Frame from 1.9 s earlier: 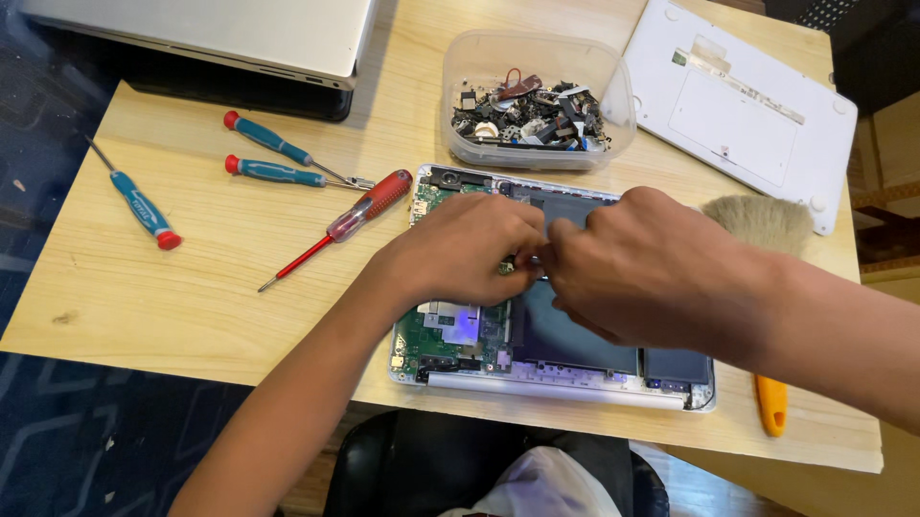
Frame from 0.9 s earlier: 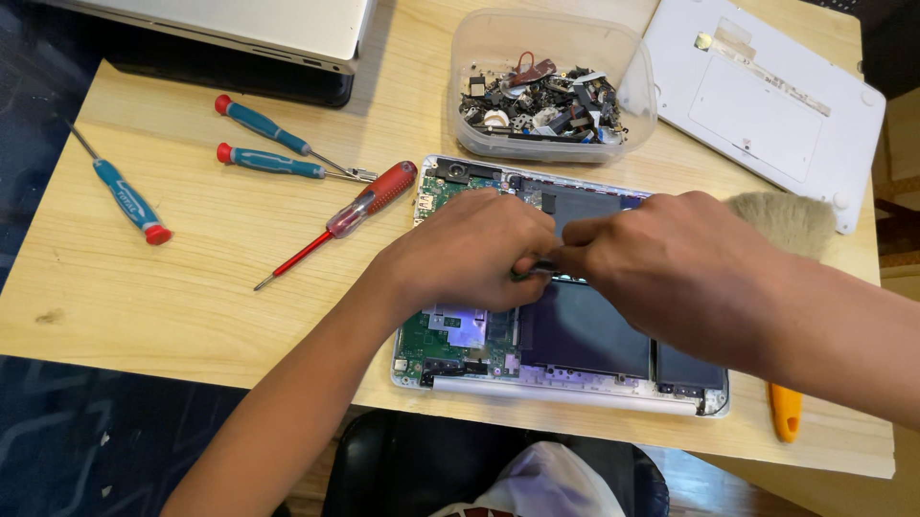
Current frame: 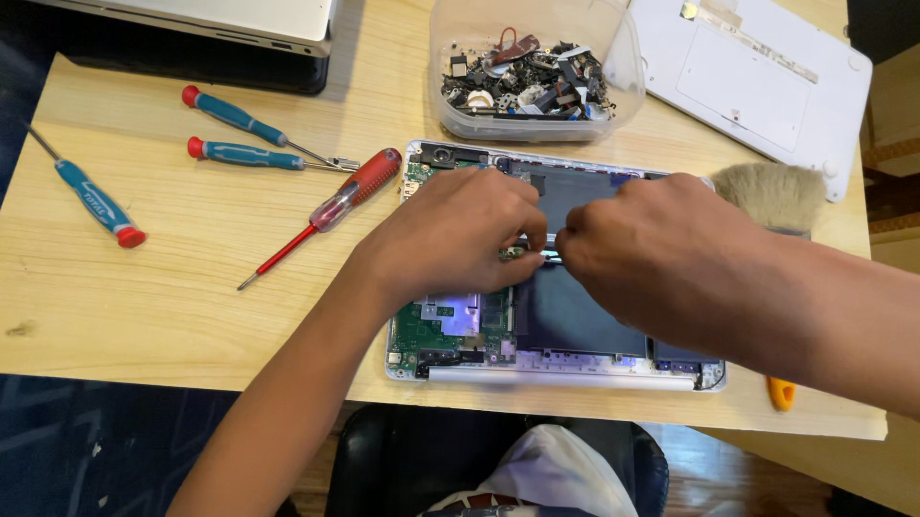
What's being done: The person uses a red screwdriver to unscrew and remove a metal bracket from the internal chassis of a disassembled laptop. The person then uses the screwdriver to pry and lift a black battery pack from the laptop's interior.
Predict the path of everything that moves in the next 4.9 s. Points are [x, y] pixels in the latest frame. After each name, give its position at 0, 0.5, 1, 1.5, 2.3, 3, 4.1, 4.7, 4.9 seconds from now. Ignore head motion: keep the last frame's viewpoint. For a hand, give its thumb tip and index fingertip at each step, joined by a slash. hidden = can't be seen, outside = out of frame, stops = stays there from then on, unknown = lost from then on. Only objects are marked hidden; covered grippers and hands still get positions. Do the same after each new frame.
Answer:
small red precision screwdriver: hidden hidden hidden hidden hidden hidden [637, 249] [616, 250] [590, 256]
right hand: [614, 247]/[619, 271] [575, 263]/[593, 285] [576, 241]/[600, 262] [603, 247]/[602, 260] [612, 247]/[580, 246] [598, 241]/[616, 245] [611, 255]/[645, 265] [602, 257]/[644, 261] [584, 251]/[617, 248]

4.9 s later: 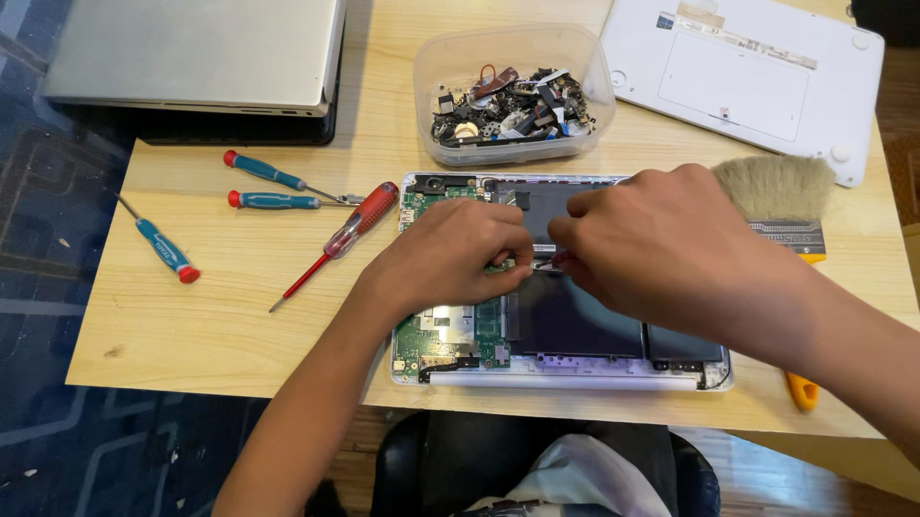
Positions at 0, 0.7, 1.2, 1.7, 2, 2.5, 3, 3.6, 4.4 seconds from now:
small red precision screwdriver: [566, 260] [548, 253] [554, 256] [560, 259] [591, 251] [609, 238] [611, 210] stops
thin silver metal bracket: [556, 270] [556, 270] [556, 270] [556, 270] [556, 270] [556, 270] [556, 270] [556, 270] [580, 279]
left hand: [519, 268]/[511, 273] [522, 266]/[528, 266] [526, 262]/[501, 264] [523, 264]/[525, 271] [528, 266]/[531, 273] [550, 243]/[539, 245] [357, 171]/[336, 177] [332, 155]/[323, 184] [541, 270]/[529, 266]
right hand: [559, 256]/[593, 250] [590, 242]/[593, 263] [586, 246]/[565, 244] [587, 246]/[603, 266] [588, 241]/[646, 251] [595, 238]/[628, 245] [602, 210]/[617, 210] [607, 215]/[619, 211] [601, 215]/[627, 229]

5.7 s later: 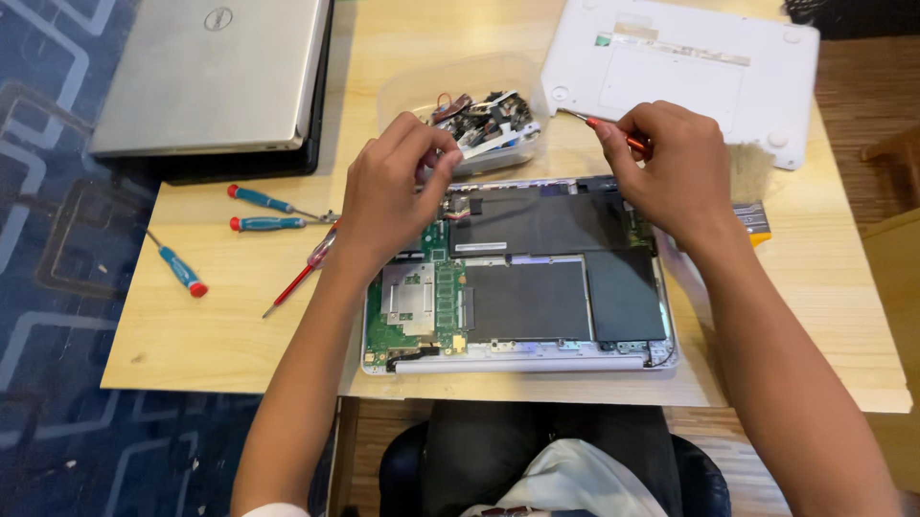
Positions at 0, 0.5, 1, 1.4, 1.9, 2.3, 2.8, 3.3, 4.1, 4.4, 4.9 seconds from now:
small red precision screwdriver: [612, 132] [772, 55] [748, 69] [647, 182] [600, 336] [595, 337] hidden hidden hidden [565, 341] hidden
thin silver metal bracket: [482, 146] [630, 107] stops
left hand: [456, 156]/[454, 156] [610, 91]/[602, 93] [598, 48]/[597, 51] [559, 284]/[547, 266] [548, 328]/[545, 326] [542, 326]/[551, 341] [535, 326]/[546, 341] [535, 326]/[536, 342] [529, 323]/[524, 345] [534, 329]/[535, 343] [535, 329]/[508, 328]
right hand: [598, 130]/[617, 143] [781, 35]/[761, 80] [748, 49]/[738, 85] [623, 178]/[630, 186] [598, 337]/[630, 343] [593, 341]/[635, 343] [630, 326]/[637, 360] [588, 349]/[601, 372] [568, 342]/[576, 352] [568, 343]/[627, 359] [570, 335]/[563, 340]

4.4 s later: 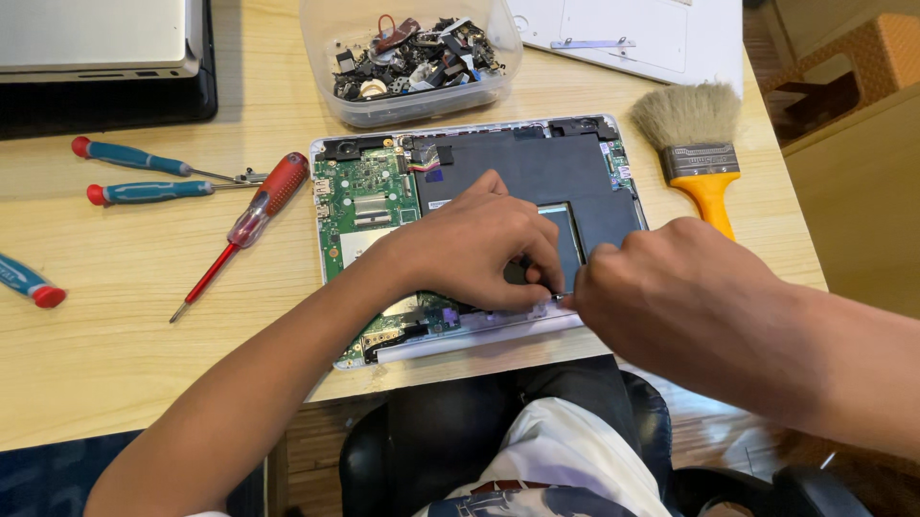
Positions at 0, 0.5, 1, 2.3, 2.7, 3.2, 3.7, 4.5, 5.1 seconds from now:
small red precision screwdriver: [569, 302] hidden hidden hidden [578, 300] [603, 292] [591, 294] hidden hidden
left hand: [539, 293]/[539, 308] [540, 292]/[510, 295] [544, 295]/[523, 303] [537, 298]/[539, 305] [540, 298]/[546, 306] [547, 301]/[563, 293] [551, 312]/[565, 306] [545, 303]/[524, 292] [547, 307]/[538, 303]
right hand: [572, 303]/[638, 311] [586, 294]/[578, 300] [596, 295]/[580, 307] [608, 276]/[627, 303] [627, 274]/[643, 315] [609, 289]/[657, 288] [604, 287]/[635, 291] [610, 278]/[605, 296] [626, 279]/[618, 299]

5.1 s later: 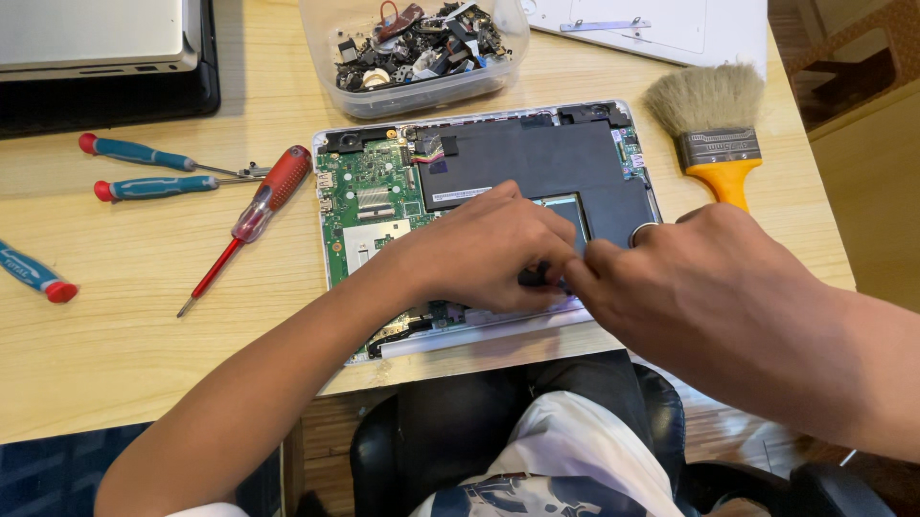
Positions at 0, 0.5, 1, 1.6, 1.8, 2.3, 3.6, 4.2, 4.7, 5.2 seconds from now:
small red precision screwdriver: hidden [607, 288] [630, 287] [659, 288] [655, 295] [668, 263] [572, 232] [537, 291] [533, 296] hidden
left hand: [553, 300]/[544, 296] [555, 298]/[571, 302] [581, 297]/[564, 296] [562, 274]/[565, 291] [555, 279]/[555, 296] [557, 188]/[550, 180] [313, 128]/[236, 152] [476, 291]/[465, 275] [470, 296]/[469, 297] [461, 294]/[461, 297]
right hand: [635, 271]/[627, 292] [619, 285]/[679, 293] [630, 291]/[699, 288] [653, 291]/[719, 289] [649, 297]/[713, 293] [659, 274]/[702, 269] [560, 250]/[571, 231] [539, 291]/[590, 294] [539, 294]/[589, 296] [552, 302]/[580, 346]

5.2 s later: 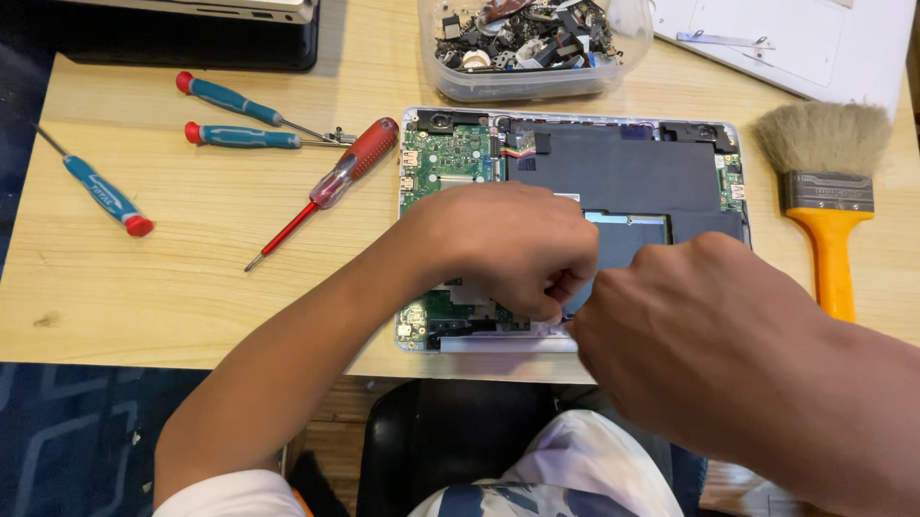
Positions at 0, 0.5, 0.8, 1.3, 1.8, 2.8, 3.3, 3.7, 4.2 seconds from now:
left hand: [536, 302]/[533, 305] [533, 290]/[520, 282] [531, 284]/[520, 288] [530, 291]/[527, 306] [535, 288]/[518, 280] [538, 291]/[519, 274] [526, 292]/[522, 279] [543, 294]/[524, 284] [538, 301]/[518, 278]
right hand: [631, 329]/[657, 381] [623, 332]/[629, 375] [593, 334]/[633, 387] [663, 321]/[667, 373] [635, 314]/[629, 347] [636, 311]/[636, 361] [610, 296]/[578, 318] [625, 302]/[619, 341] [616, 299]/[600, 329]

